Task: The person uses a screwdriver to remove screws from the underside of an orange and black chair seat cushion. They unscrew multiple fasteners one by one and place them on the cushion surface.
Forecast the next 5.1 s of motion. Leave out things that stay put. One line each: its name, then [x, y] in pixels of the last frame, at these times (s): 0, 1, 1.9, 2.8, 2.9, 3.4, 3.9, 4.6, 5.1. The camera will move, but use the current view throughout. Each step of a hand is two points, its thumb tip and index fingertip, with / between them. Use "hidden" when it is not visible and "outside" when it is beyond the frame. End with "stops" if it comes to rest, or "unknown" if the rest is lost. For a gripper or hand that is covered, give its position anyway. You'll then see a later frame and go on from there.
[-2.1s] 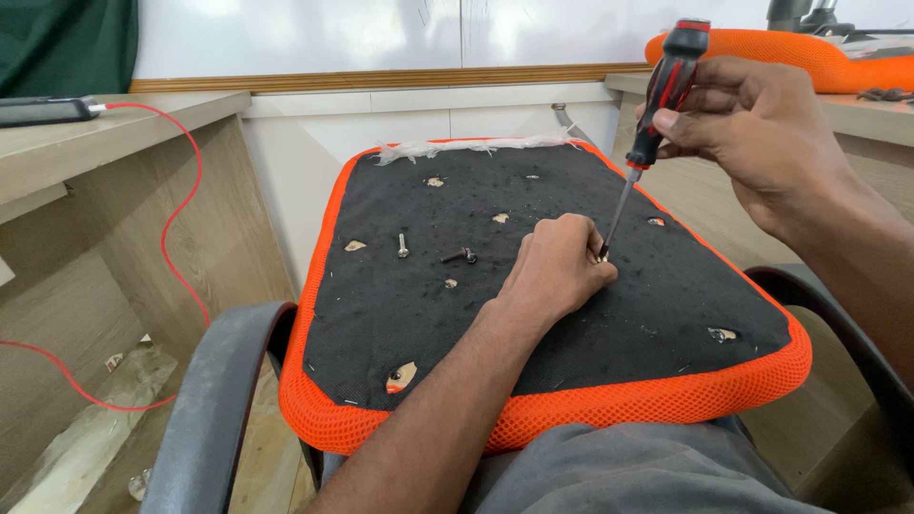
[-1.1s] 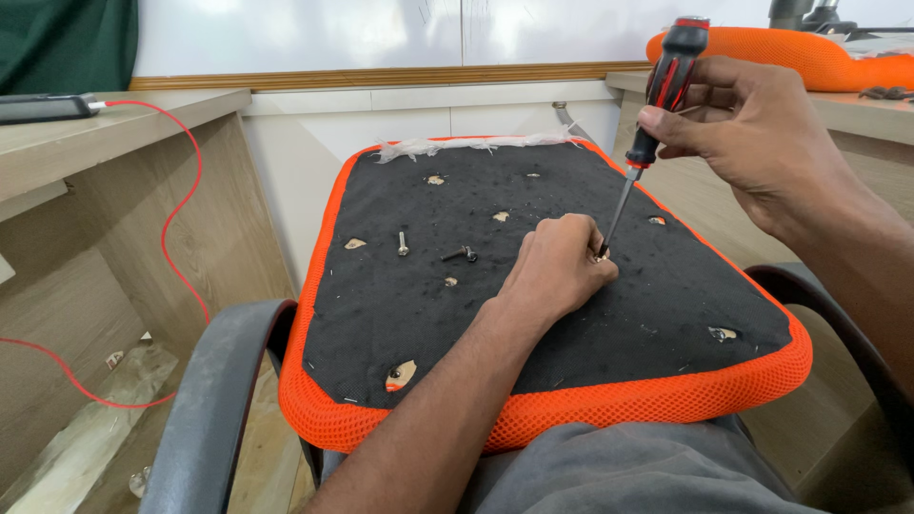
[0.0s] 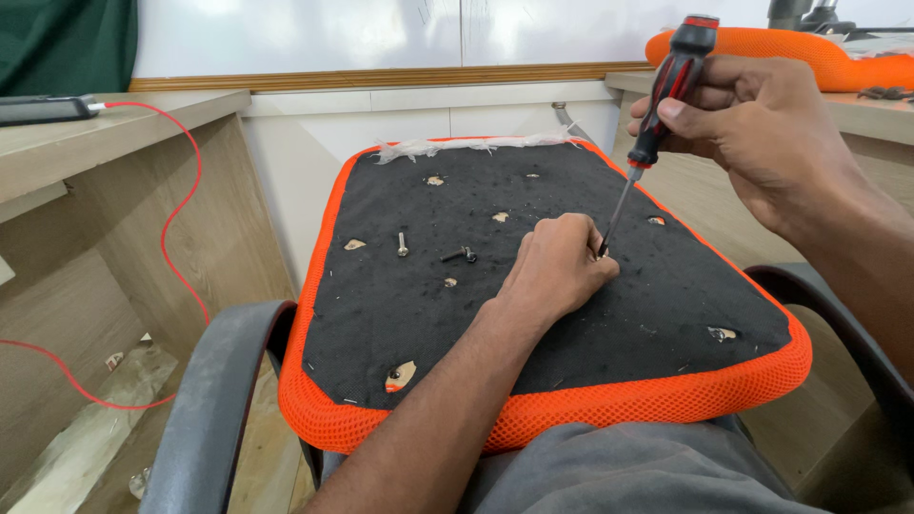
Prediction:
red and black screwdriver: [653, 131] [656, 128] [651, 128] [647, 126] [645, 127] [646, 125] [704, 107] [624, 239] [623, 241]
left hand: [609, 270]/[593, 260] [608, 268]/[592, 261] [607, 266]/[592, 260] [607, 265]/[592, 261] [608, 263]/[591, 260] [608, 264]/[592, 258] [600, 234]/[587, 247] [551, 221]/[536, 229] [554, 211]/[533, 206]
right hand: [664, 110]/[661, 77] [666, 108]/[664, 64] [667, 103]/[661, 61] [667, 95]/[655, 65] [654, 97]/[649, 76] [664, 94]/[654, 65] [733, 42]/[728, 45] [630, 182]/[620, 201] [625, 189]/[616, 208]

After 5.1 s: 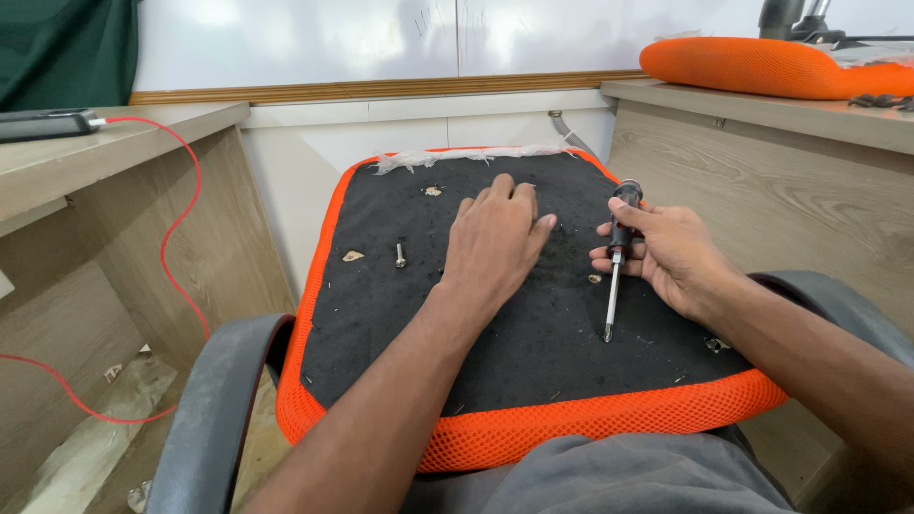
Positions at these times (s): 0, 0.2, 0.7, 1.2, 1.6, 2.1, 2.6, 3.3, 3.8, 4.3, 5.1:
red and black screwdriver: [618, 251] [620, 252] [642, 232] [602, 178] [518, 181] [512, 198] [720, 137] [702, 227] [681, 216] [662, 206] [700, 181]
orange and black seat cushion: [510, 290] [510, 290] [510, 290] [510, 290] [510, 290] [510, 290] [510, 290] [510, 290] [519, 287] [504, 264] [501, 269]
left hand: [549, 223]/[529, 218] [559, 239]/[527, 256] [509, 284]/[486, 299] [450, 239]/[452, 251] [433, 278]/[430, 276] [395, 422]/[428, 326] [443, 322]/[432, 314] [372, 238]/[315, 220] [369, 263]/[363, 272] [364, 239]/[354, 243] [640, 269]/[619, 240]
right hand: [619, 200]/[611, 218] [622, 199]/[614, 217] [654, 178]/[639, 185] [607, 142]/[606, 123] [520, 147]/[527, 131] [513, 159]/[514, 146] [715, 77]/[726, 77] [664, 188]/[667, 208] [651, 176]/[655, 196] [643, 168]/[642, 184] [681, 105]/[696, 142]

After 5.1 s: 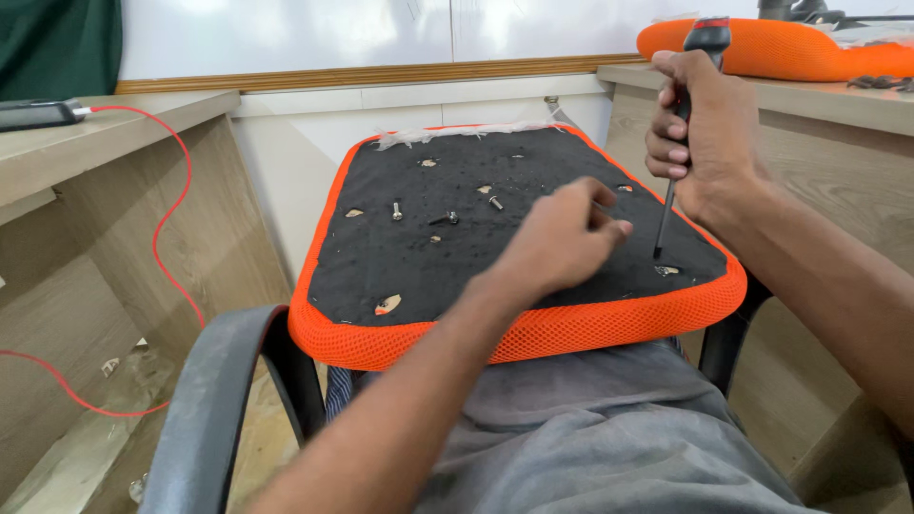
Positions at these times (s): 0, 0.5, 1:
red and black screwdriver: [681, 137] [703, 130] [703, 142]
left hand: [626, 229]/[606, 203] [674, 247]/[666, 241] [667, 256]/[662, 251]
right hand: [663, 61]/[678, 99] [695, 56]/[703, 100] [695, 67]/[695, 86]

